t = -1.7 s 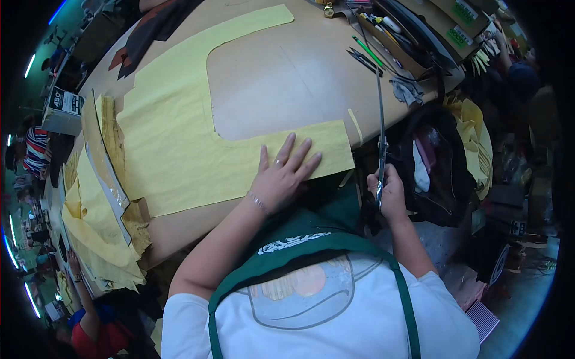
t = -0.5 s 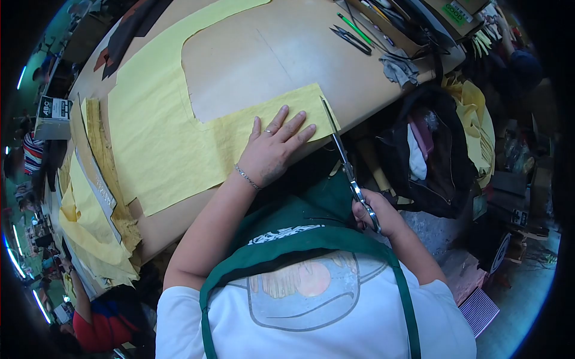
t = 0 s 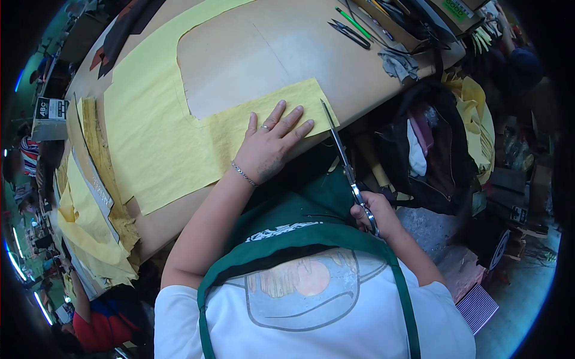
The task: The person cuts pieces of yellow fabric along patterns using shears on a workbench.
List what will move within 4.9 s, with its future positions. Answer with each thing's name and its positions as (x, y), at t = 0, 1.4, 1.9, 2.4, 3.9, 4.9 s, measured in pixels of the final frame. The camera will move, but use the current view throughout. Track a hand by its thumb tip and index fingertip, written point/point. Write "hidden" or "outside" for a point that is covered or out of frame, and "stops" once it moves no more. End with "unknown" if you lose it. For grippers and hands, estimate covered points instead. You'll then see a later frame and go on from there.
large metal shears: (348, 169) (346, 166) (343, 158) (367, 145) (302, 189) (348, 111)
U-shaped yellow fabric piece: hidden (149, 112) (149, 116) (146, 115) (120, 94) (129, 86)
right hand: (347, 210)/(355, 213) (338, 199)/(350, 207) (332, 186)/(346, 199) (359, 183)/(366, 187) (319, 226)/(334, 217) (355, 151)/(373, 132)

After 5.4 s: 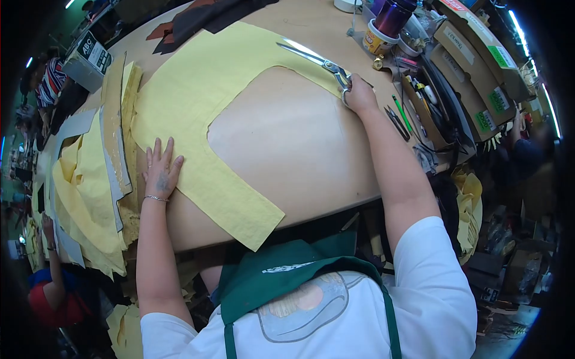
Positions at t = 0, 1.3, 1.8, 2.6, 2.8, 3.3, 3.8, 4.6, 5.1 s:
large metal shears: (329, 66) (407, 105) (333, 247) (319, 249) (316, 246) (319, 245) (319, 245) (324, 252) (315, 242)
U-shaped yellow fabric piece: (202, 85) (252, 67) (244, 85) (239, 105) (239, 106) (237, 117) (232, 122) (233, 122) (237, 125)
left hand: (182, 158)/(171, 139) (238, 143)/(217, 111) (256, 233)/(262, 203) (267, 231)/(280, 218) (266, 231)/(280, 218) (268, 231)/(280, 217) (268, 232)/(280, 218) (268, 232)/(281, 218) (275, 241)/(287, 228)
right hand: (346, 87)/(353, 84) (406, 132)/(417, 135) (334, 281)/(341, 277) (324, 284)/(331, 280) (322, 281)/(330, 277) (324, 283)/(336, 275) (323, 282)/(335, 276) (324, 284)/(338, 283) (323, 277)/(332, 274)

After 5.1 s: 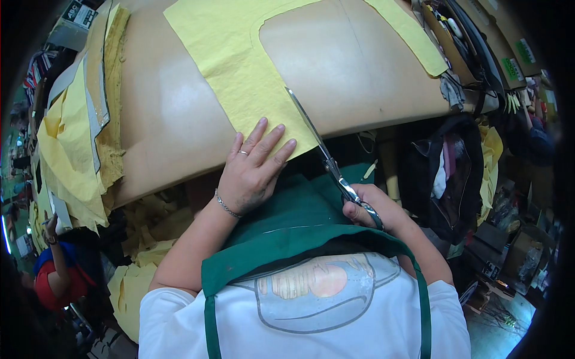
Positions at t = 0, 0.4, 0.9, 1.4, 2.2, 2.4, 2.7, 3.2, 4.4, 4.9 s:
large metal shears: (330, 164) (333, 168) (337, 174) (328, 155) (332, 163) (329, 159) (318, 144) (323, 150) (311, 131) (312, 133)
U-shaped yellow fabric piece: (229, 18) (229, 18) (229, 18) (229, 19) (231, 23) (229, 21) (230, 27) (233, 30) (231, 29) (228, 32)
right hand: (342, 210)/(350, 211) (341, 214)/(355, 215) (339, 217)/(356, 220) (337, 196)/(346, 204) (335, 202)/(352, 211) (333, 198)/(347, 206) (324, 182)/(337, 193) (326, 189)/(343, 200) (326, 164)/(332, 182) (325, 166)/(335, 183)

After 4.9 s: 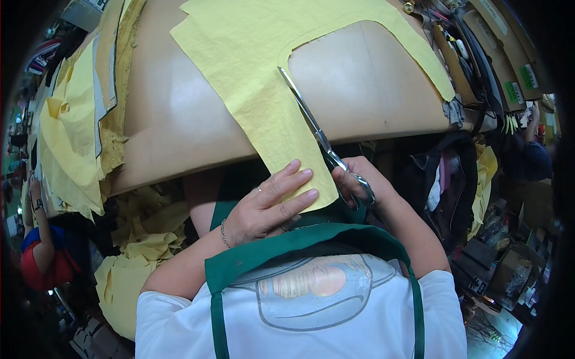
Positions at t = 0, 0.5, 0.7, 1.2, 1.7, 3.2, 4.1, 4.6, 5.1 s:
large metal shears: (321, 138) (322, 141) (322, 141) (313, 131) (325, 142) (348, 165) (321, 169) (310, 155) (307, 154)
U-shaped yellow fabric piece: (254, 31) (255, 31) (256, 32) (256, 36) (263, 42) (288, 40) (197, 79) (201, 85) (200, 88)
right hand: (332, 171)/(337, 188) (327, 176)/(341, 192) (324, 175)/(338, 192) (324, 160)/(325, 179) (329, 176)/(334, 189) (342, 202)/(357, 211) (331, 210)/(350, 213) (337, 192)/(345, 196) (335, 189)/(342, 192)

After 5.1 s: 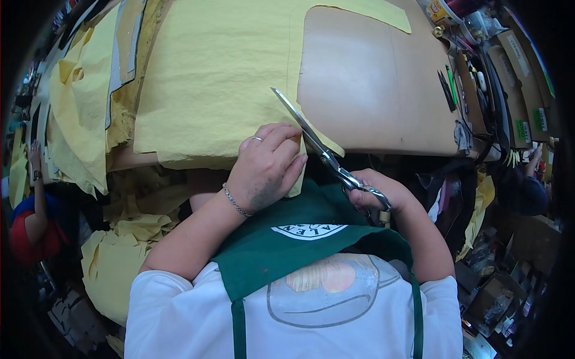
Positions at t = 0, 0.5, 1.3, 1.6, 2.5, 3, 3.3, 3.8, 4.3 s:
large metal shears: (328, 159) (329, 158) (347, 169) (352, 173) (357, 178) (358, 157) (358, 159) (360, 167) (359, 169)
U-shaped yellow fabric piece: (232, 74) (235, 74) (260, 70) (270, 70) (279, 69) (279, 71) (279, 70) (281, 72) (284, 72)
left hand: (301, 159)/(292, 154) (299, 159)/(291, 153) (327, 157)/(319, 154) (337, 158)/(330, 155) (344, 152)/(346, 147) (346, 160)/(343, 160) (345, 160)/(342, 161) (345, 163)/(343, 166) (346, 165)/(344, 168)
right hand: (353, 198)/(353, 200) (352, 197)/(355, 198) (350, 212)/(358, 214) (352, 216)/(359, 217) (348, 218)/(361, 223) (370, 201)/(355, 207) (367, 201)/(357, 207) (358, 206)/(353, 214) (349, 204)/(351, 216)

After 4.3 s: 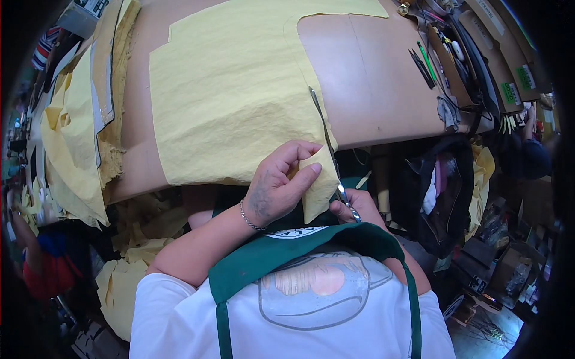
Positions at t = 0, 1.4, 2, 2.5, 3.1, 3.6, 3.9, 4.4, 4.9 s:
large metal shears: (336, 167) (328, 144) (331, 151) (329, 142) (326, 134) (327, 136) (328, 138) (330, 137) (331, 173)
U-shaped yellow fabric piece: (237, 90) (236, 93) (236, 94) (234, 94) (232, 96) (232, 98) (231, 98) (231, 96) (224, 109)
left hand: (315, 167)/(314, 170) (320, 197)/(311, 189) (320, 200)/(310, 192) (318, 201)/(313, 193) (315, 206)/(309, 200) (314, 206)/(309, 202) (314, 208)/(312, 200) (265, 139)/(257, 126) (273, 179)/(275, 148)
right hand: (330, 204)/(338, 215) (335, 181)/(336, 194) (326, 184)/(336, 201) (336, 174)/(337, 191) (329, 164)/(335, 186) (325, 166)/(336, 187) (320, 168)/(334, 187) (326, 162)/(344, 186) (334, 211)/(349, 218)

